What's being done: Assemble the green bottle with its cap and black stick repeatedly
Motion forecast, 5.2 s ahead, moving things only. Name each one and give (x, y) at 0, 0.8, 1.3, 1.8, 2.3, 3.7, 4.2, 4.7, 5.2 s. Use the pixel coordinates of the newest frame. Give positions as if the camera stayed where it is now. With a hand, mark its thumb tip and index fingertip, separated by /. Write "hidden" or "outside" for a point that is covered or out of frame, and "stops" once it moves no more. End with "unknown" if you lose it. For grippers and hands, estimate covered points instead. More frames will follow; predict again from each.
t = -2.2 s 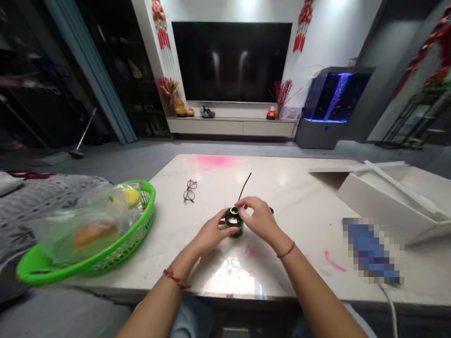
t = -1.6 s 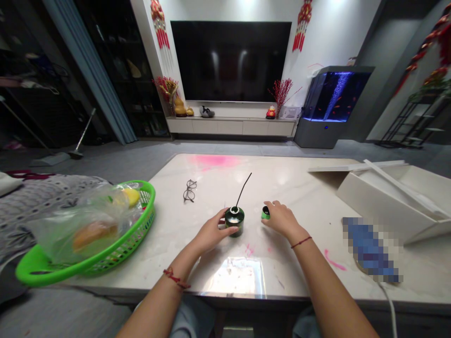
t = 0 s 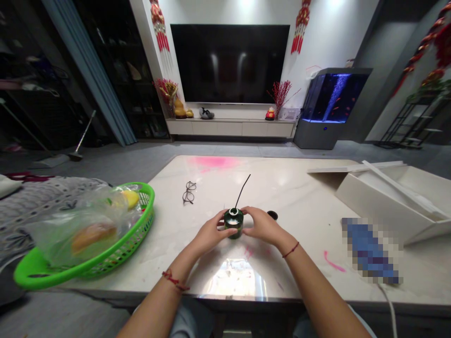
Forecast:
dark green glass bottle: (234, 223) (233, 223) (235, 219) (238, 208) (242, 203) (245, 185) (246, 180) stops
thin black stick: (242, 191) (241, 190) (242, 187) (244, 179) (243, 173) (250, 160) stops
left hand: (236, 230)/(233, 210) (230, 235)/(235, 226) (229, 232)/(233, 219) (229, 220)/(232, 210) (228, 221)/(233, 216) (232, 225)/(235, 225) stops
right hand: (245, 230)/(241, 213) (233, 235)/(233, 214) (235, 234)/(236, 213) (240, 222)/(243, 206) (241, 215)/(246, 198) (240, 194)/(248, 191) (240, 189)/(250, 186) (243, 192)/(252, 182) (243, 189)/(249, 180)

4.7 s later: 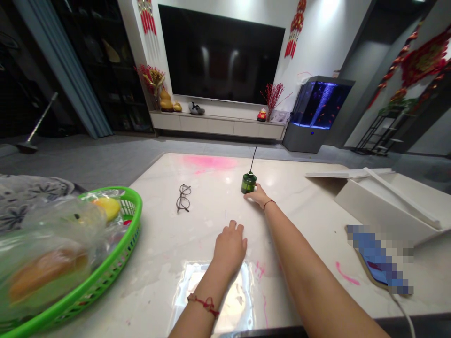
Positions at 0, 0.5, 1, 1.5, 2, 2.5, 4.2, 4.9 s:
thin black stick: (253, 159) (254, 159) (253, 160) (254, 160) (256, 163) (258, 163) hidden (260, 167)

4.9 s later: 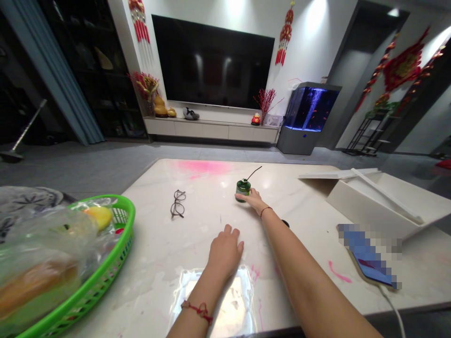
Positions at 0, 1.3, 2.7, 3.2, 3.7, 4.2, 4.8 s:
thin black stick: (254, 172) (254, 165) (254, 165) (254, 165) (254, 165) (254, 165) (246, 164)
left hand: (241, 242)/(239, 238) (239, 244)/(239, 238) (239, 246)/(238, 241) (230, 219)/(222, 238) (228, 219)/(226, 228) (235, 235)/(234, 224) (231, 234)/(230, 238)
right hand: (237, 196)/(247, 190) (249, 186)/(249, 180) (260, 196)/(265, 200) (258, 214)/(258, 226) (265, 216)/(258, 215) (260, 222)/(253, 206) (238, 182)/(239, 176)

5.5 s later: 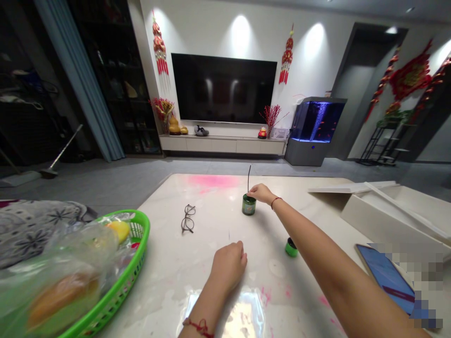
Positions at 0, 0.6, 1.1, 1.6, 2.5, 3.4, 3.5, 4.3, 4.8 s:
dark green glass bottle: (249, 205) (249, 205) (249, 205) (249, 205) (249, 205) (249, 205) (248, 205) (242, 235) (243, 233)
shiny green cap: (292, 248) (292, 248) (292, 248) (292, 248) (264, 193) (251, 192) (250, 193) (245, 218) (245, 217)
thin black stick: (249, 178) (250, 175) (266, 175) (270, 228) (270, 233) stops
left hand: (243, 254)/(242, 258) (244, 256)/(243, 259) (245, 256)/(244, 261) (241, 257)/(243, 262) (240, 258)/(242, 263) (242, 259)/(244, 263) (242, 260)/(244, 263) (248, 251)/(234, 224) (246, 241)/(238, 225)
right hand: (248, 195)/(249, 196) (249, 189)/(249, 191) (265, 175)/(266, 178) (265, 224)/(269, 224) (264, 195)/(263, 193) (246, 201)/(250, 193) (245, 205)/(250, 193) (251, 233)/(238, 205) (256, 214)/(241, 211)

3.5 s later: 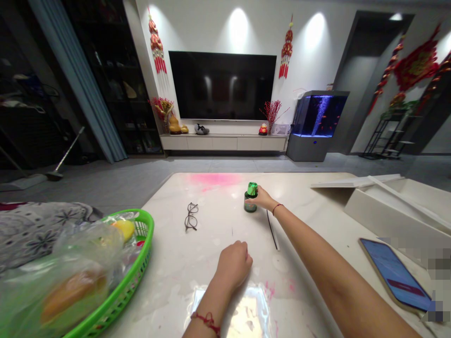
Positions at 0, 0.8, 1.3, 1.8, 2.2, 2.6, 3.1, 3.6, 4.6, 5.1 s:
dark green glass bottle: (250, 202) (245, 231) (246, 230) (245, 230) (246, 229) stops
shiny green cap: (252, 190) (248, 214) (248, 214) (248, 213) (247, 213) (249, 212) (249, 211) (249, 212) (250, 214) (251, 215)
left hand: (246, 255)/(247, 259) (251, 247)/(236, 221) (249, 237)/(241, 222) stops
right hand: (247, 202)/(252, 190) (253, 229)/(240, 201) (258, 210)/(243, 208) (255, 226)/(238, 208) (246, 218)/(242, 205) (253, 215)/(242, 206) (252, 220)/(245, 211) (248, 223)/(238, 203) (252, 222)/(234, 200) (241, 217)/(260, 213)

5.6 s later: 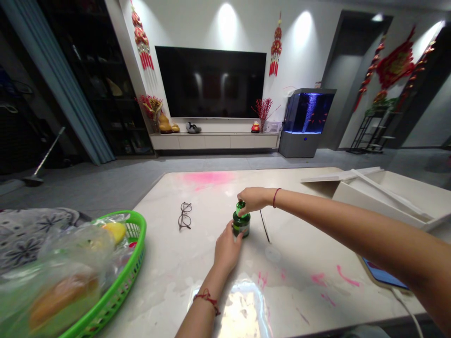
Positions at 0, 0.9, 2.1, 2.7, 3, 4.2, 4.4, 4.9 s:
dark green glass bottle: (241, 224) (251, 222) (251, 222) (251, 222) (252, 222) (252, 227) (253, 228) (254, 234)
shiny green cap: (242, 207) (252, 207) (252, 207) (251, 207) (252, 207) (252, 212) (253, 212) (253, 218)
thin black stick: (264, 223) (264, 217) (266, 206) stops
left hand: (240, 234)/(234, 221) (234, 230)/(239, 236) (233, 222)/(226, 235) (227, 227)/(229, 226) (234, 230)/(236, 233) (232, 230)/(237, 233) (233, 229)/(237, 233) (238, 233)/(238, 234)
right hand: (239, 215)/(243, 205) (261, 192)/(263, 195) (280, 207)/(284, 225) (251, 225)/(252, 211) (247, 228)/(252, 212) (248, 235)/(253, 217) (249, 237)/(253, 218) (251, 244)/(253, 224)

